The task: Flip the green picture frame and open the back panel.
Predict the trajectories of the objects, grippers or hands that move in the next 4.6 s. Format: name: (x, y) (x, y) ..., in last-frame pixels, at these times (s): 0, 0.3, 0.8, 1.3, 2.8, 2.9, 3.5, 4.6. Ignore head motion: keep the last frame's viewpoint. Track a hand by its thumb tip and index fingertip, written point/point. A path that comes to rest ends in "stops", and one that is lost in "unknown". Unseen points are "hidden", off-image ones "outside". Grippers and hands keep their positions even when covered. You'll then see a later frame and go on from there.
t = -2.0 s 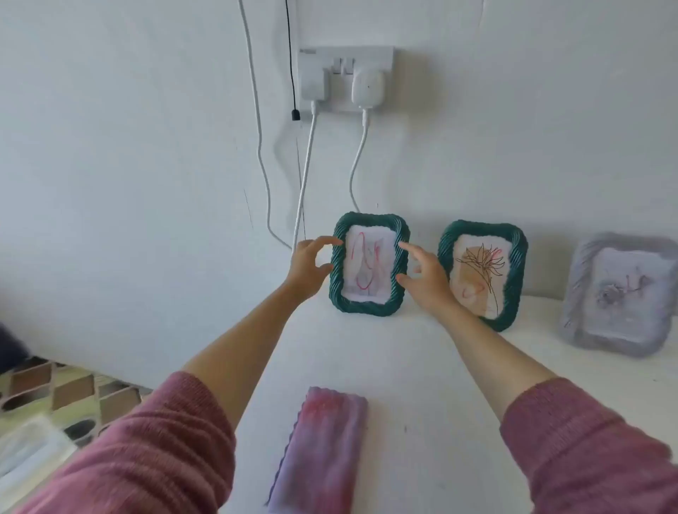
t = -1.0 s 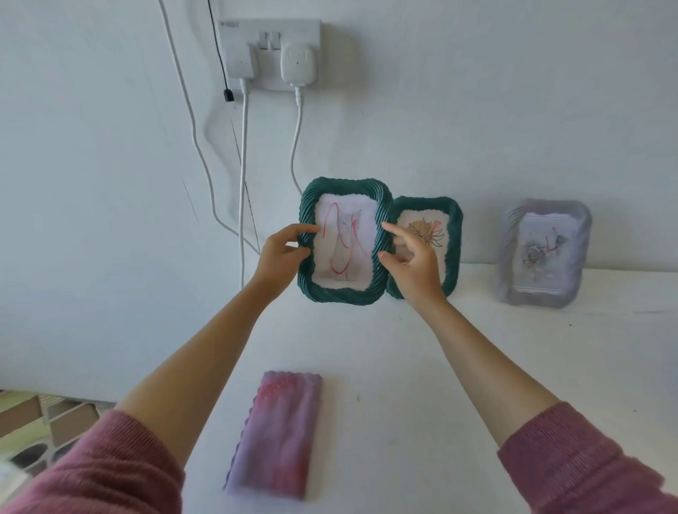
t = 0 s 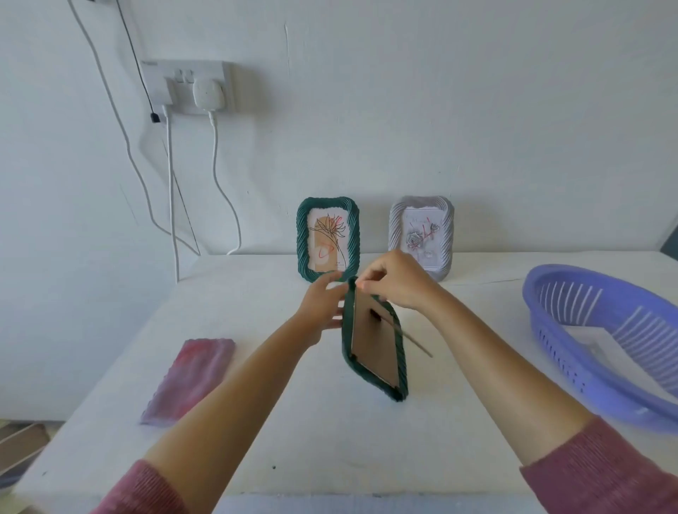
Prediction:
green picture frame: (373, 339) (368, 353) (370, 363) (369, 368) (366, 358) (365, 358) (373, 359) (373, 359)
brown cardboard back panel: (375, 339) (367, 352) (368, 361) (367, 365) (364, 358) (364, 358) (365, 358) (372, 350)
left hand: (347, 286)/(351, 276) (319, 338)/(339, 336) (331, 313)/(338, 307) (338, 311)/(343, 314) (341, 403)/(340, 388) (341, 404)/(341, 390) (330, 351)/(335, 344) (343, 334)/(350, 334)
right hand: (361, 283)/(358, 285) (371, 342)/(372, 333) (390, 319)/(384, 316) (385, 316)/(382, 320) (390, 409)/(395, 393) (389, 409)/(394, 394) (397, 384)/(394, 369) (395, 354)/(396, 333)

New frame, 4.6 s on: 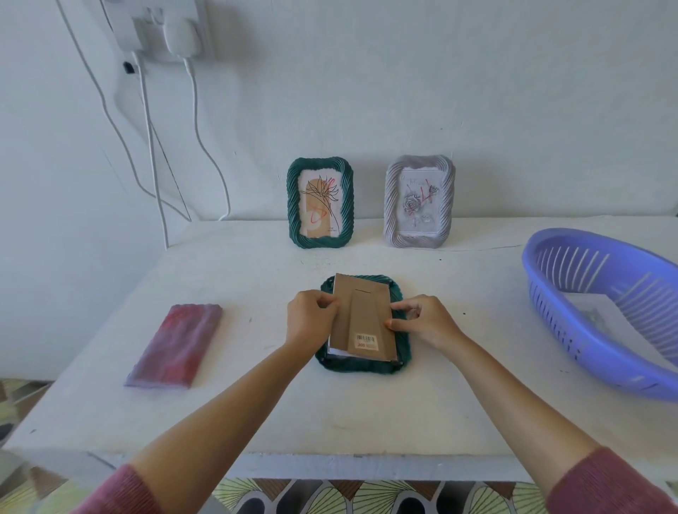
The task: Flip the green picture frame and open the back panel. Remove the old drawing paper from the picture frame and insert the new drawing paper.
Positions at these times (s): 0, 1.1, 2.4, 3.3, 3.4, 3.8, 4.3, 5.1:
brown cardboard back panel: (361, 317) (286, 311) (273, 321) stops
white paper with faint drawing: hidden (362, 322) (376, 307) (533, 340) (537, 341) (540, 356) stops
paper with cat drawing: (614, 326) (614, 326) (614, 326) (614, 326) (614, 326) (614, 326) (599, 329) (459, 269)
purple plastic basket: (608, 309) (608, 309) (608, 309) (639, 309) (631, 310) (609, 313) stops
left hand: (331, 301)/(339, 301) (258, 302)/(268, 289) (349, 291)/(350, 290) (498, 336)/(509, 334) (503, 335)/(510, 334) (516, 327)/(498, 325) (574, 296)/(554, 272) (432, 283)/(448, 284)
right hand: (384, 320)/(388, 300) (384, 321)/(383, 303) (436, 291)/(440, 267) (587, 301)/(649, 290) (576, 308)/(637, 296) (582, 294)/(620, 313) (650, 341)/(652, 323) (438, 286)/(444, 303)

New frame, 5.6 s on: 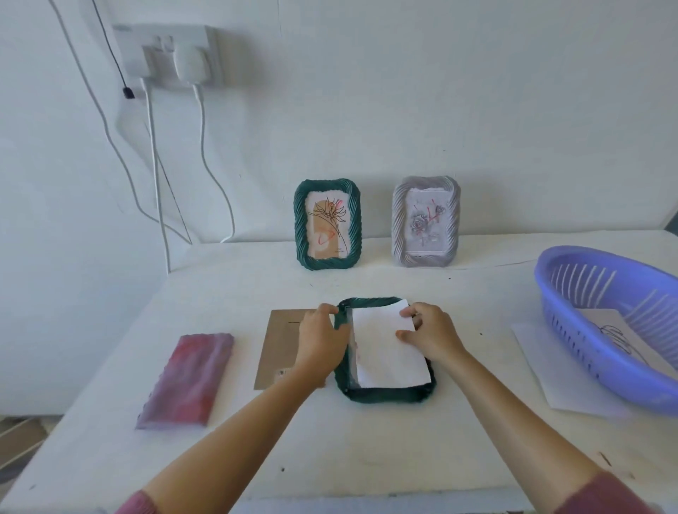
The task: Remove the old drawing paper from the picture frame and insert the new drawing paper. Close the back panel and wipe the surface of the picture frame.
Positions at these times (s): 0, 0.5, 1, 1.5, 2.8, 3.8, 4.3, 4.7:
brown cardboard back panel: (284, 348) (284, 348) (284, 348) (284, 348) (343, 318) (385, 340) stops
paper with cat drawing: (388, 346) (387, 342) (384, 347) (386, 346) (402, 367) (402, 367) hidden hidden
left hand: (342, 319)/(336, 305) (357, 343)/(351, 320) (359, 343)/(353, 319) (358, 344)/(354, 319) (358, 302)/(323, 274) (394, 328)/(362, 320) (389, 337)/(364, 330) (387, 334)/(356, 322)
right hand: (398, 333)/(402, 315) (394, 323)/(397, 311) (390, 337)/(391, 322) (402, 335)/(397, 322) (392, 309)/(384, 309) (410, 334)/(407, 330) (411, 334)/(407, 336) (412, 332)/(407, 328)

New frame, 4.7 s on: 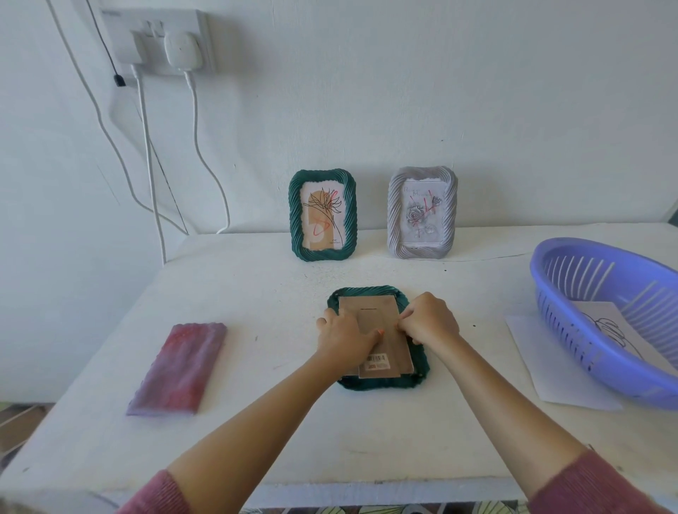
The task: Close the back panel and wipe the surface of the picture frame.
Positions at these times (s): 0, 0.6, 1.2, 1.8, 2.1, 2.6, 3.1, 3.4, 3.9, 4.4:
green picture frame: (376, 337) (376, 337) (376, 337) (376, 337) (360, 338) (360, 336) (361, 333) (364, 332) (367, 336) (366, 338)
left hand: (379, 325)/(349, 313) (318, 333)/(327, 337) (332, 346)/(328, 343) (333, 371)/(335, 356) (333, 369)/(334, 358) (335, 367)/(334, 358) (333, 363)/(333, 361) (336, 316)/(332, 323) (337, 290)/(338, 282) (339, 291)/(339, 290)
right hand: (405, 323)/(400, 319) (399, 340)/(402, 342) (391, 347)/(396, 346) (394, 373)/(392, 360) (396, 373)/(403, 362) (398, 370)/(411, 368) (399, 368)/(404, 368) (393, 342)/(391, 346) (387, 293)/(385, 288) (387, 292)/(384, 290)

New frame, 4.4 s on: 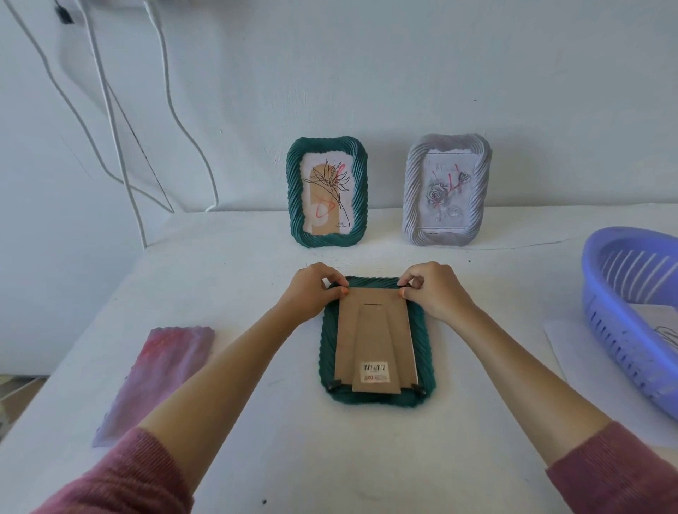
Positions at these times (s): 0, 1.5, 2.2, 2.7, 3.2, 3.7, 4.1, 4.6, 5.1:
green picture frame: (376, 341) (378, 340) (368, 351) (364, 355) (364, 353) (361, 373) (361, 373) (363, 367) (366, 364)
brown cardboard back panel: (374, 339) (377, 339) (357, 409) hidden hidden hidden hidden hidden hidden
paper with cat drawing: hidden hidden (371, 377) (365, 361) (362, 358) (355, 393) (355, 393) (354, 377) (361, 367)
pink-purple folded cloth: (156, 382) (156, 382) (156, 382) (156, 382) (156, 382) (251, 348) (384, 310) (365, 322) (382, 310)
left hand: (346, 287)/(346, 284) (338, 338)/(340, 333) (331, 289)/(309, 274) (326, 340)/(316, 313) (207, 345)/(159, 336) (252, 291)/(259, 300) (316, 276)/(321, 276) (318, 330)/(329, 308) (316, 327)/(315, 295)
right hand: (403, 289)/(399, 286) (419, 340)/(415, 325) (348, 305)/(340, 302) (394, 339)/(403, 305) (392, 335)/(402, 306) (339, 307)/(349, 284) (388, 277)/(375, 279) (348, 335)/(333, 301) (366, 315)/(354, 290)

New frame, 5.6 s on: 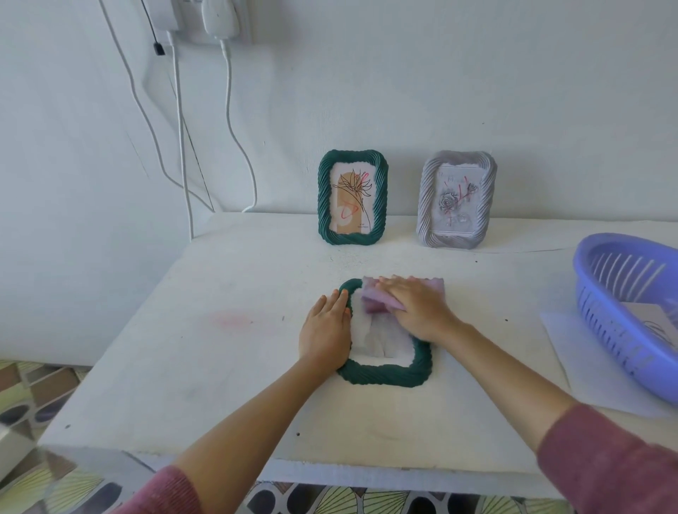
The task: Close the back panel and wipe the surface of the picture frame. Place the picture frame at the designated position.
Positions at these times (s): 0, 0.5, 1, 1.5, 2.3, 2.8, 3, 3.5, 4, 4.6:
green picture frame: (385, 333) (383, 331) (388, 347) (382, 332) (366, 311) (278, 213) (251, 186) (249, 189) stops
paper with cat drawing: (380, 333) (381, 327) (388, 359) (381, 326) (365, 308) (277, 213) (250, 186) (249, 189) stops
pink-purple folded cloth: (400, 295) (420, 300) (373, 295) (259, 314) (258, 320) stops
left hand: (343, 307)/(342, 282) (341, 304)/(341, 285) (400, 288)/(369, 241) (283, 319)/(268, 288) (332, 317)/(322, 301) (249, 230)/(243, 212) (228, 206)/(222, 187) (230, 209)/(226, 195) (227, 219)/(220, 204) (216, 218)/(212, 207)
right hand: (387, 300)/(374, 280) (415, 303)/(402, 288) (400, 258)/(352, 279) (405, 287)/(407, 297) (393, 307)/(399, 300) (307, 225)/(316, 218) (279, 200)/(288, 193) (274, 201)/(278, 195) (276, 224)/(281, 208) (275, 225)/(290, 214)

